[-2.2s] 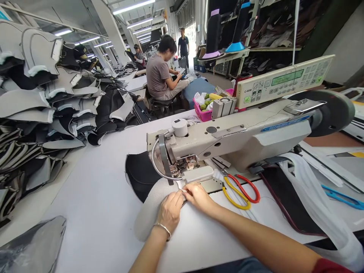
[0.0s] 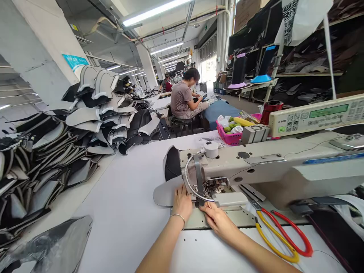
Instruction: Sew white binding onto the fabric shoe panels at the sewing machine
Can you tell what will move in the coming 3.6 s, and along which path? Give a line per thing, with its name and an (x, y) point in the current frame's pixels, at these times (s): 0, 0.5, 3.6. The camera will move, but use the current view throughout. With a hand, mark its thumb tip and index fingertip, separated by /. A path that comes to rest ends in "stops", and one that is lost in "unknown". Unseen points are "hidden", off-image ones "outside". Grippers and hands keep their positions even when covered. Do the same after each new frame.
small grey and black shoe panel: (171, 184) (144, 190) (176, 216)
right hand: (209, 216)/(199, 210) (201, 220)/(195, 219) unknown

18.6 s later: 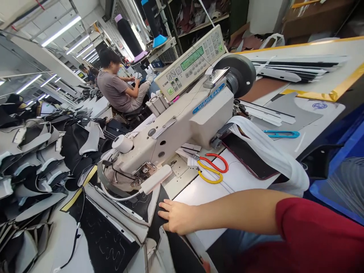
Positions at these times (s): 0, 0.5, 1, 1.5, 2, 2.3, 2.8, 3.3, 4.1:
large black stitched fabric panel: (122, 224) (122, 225) (115, 229) (111, 232) (112, 233) (115, 230) (115, 231) (113, 229) (114, 227)
right hand: (172, 229)/(165, 227) (173, 228)/(165, 228) (174, 227)/(165, 229) (171, 225)/(164, 228) (164, 208)/(164, 208) (169, 219)/(171, 219) (169, 220)/(168, 218) (165, 205)/(164, 203) (172, 226)/(167, 219)

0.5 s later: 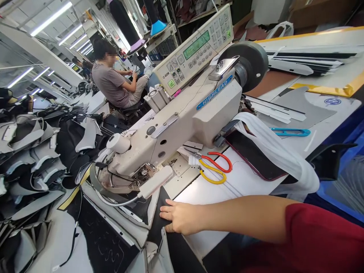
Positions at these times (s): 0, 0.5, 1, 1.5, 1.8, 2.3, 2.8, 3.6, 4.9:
large black stitched fabric panel: (121, 227) (113, 232) (109, 236) (110, 236) (113, 233) (113, 234) (111, 232) (112, 230) (114, 228)
right hand: (174, 228)/(166, 229) (175, 228)/(166, 230) (172, 226)/(165, 229) (164, 208)/(165, 208) (170, 220)/(171, 220) (170, 221)/(169, 218) (165, 206)/(164, 203) (173, 227)/(167, 220) (172, 226)/(169, 220)

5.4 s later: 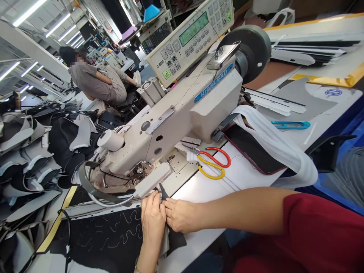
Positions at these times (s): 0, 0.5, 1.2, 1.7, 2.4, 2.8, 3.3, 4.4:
large black stitched fabric panel: (111, 227) (109, 229) (105, 236) (99, 231) (99, 232) (99, 226) (95, 234) (94, 232)
left hand: (158, 202)/(160, 193) (155, 203)/(158, 192) (159, 202)/(161, 190) (155, 195)/(158, 186) (156, 195)/(157, 185) unknown
right hand: (171, 224)/(168, 218) (170, 223)/(164, 214) (169, 222)/(167, 218) (164, 212)/(161, 209) (168, 215)/(163, 211) (164, 213)/(163, 210) (169, 219)/(165, 214) (171, 216)/(170, 215)

